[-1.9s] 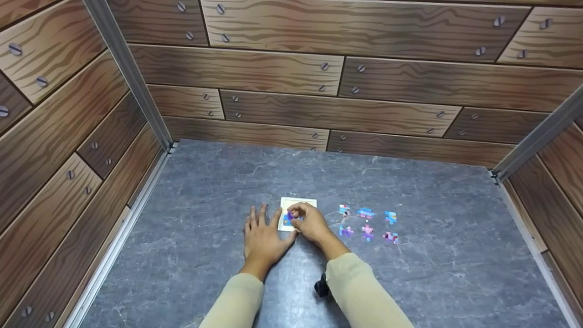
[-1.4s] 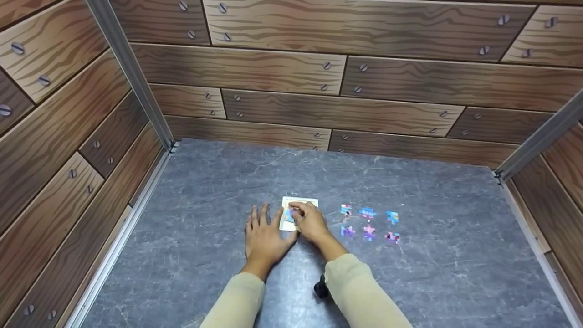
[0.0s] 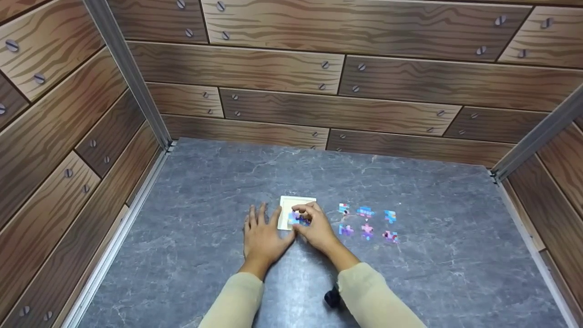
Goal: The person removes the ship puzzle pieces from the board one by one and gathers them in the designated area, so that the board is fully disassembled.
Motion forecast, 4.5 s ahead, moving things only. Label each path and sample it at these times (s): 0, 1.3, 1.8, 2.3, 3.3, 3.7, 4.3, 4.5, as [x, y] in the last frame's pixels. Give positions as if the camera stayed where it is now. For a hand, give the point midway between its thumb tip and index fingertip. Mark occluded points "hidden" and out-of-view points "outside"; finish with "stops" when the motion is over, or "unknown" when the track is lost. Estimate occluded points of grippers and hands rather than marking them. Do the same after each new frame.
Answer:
blue and purple corner puzzle piece: [294, 219] [345, 256] [344, 253] [344, 253] hidden hidden hidden hidden
right hand: [301, 221] [350, 256] [349, 256] [350, 255] [329, 234] [313, 221] [309, 222] [307, 223]

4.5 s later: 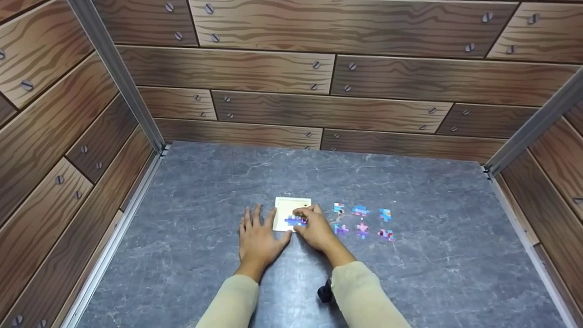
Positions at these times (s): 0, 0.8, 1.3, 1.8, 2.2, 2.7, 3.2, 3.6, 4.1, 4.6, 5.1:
blue edge puzzle piece: [292, 220] [292, 220] [293, 219] [296, 218] [297, 219] [303, 222] [314, 227] [333, 237] [358, 247] [365, 254] [364, 254]
right hand: [303, 223] [302, 223] [303, 221] [307, 220] [307, 221] [312, 224] [323, 228] [340, 238] [366, 248] [371, 255] [371, 256]

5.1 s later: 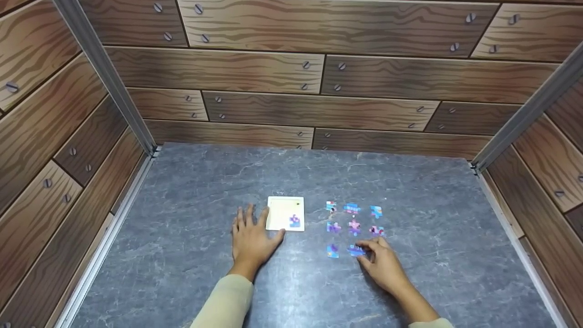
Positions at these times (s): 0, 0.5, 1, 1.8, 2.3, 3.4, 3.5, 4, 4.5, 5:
pink and blue corner puzzle piece: [294, 221] [294, 221] [294, 221] [295, 220] [295, 219] [296, 219] [297, 220] [304, 222] [317, 227] [339, 231]
right hand: [363, 253] [361, 242] [331, 221] [301, 222] [300, 220] [303, 220] [304, 220] [311, 223] [323, 227] [346, 232]

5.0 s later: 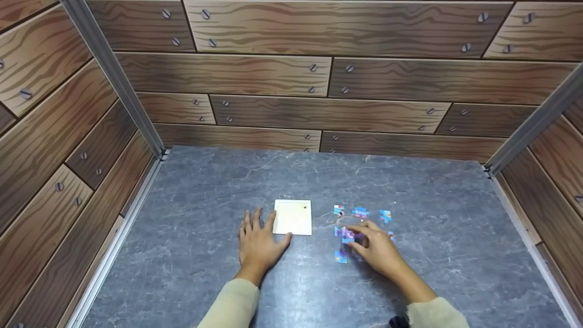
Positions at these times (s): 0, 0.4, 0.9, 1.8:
pink and blue corner puzzle piece: [347, 236] [372, 247] [391, 259] [390, 258]
right hand: [354, 237] [378, 247] [396, 259] [395, 259]

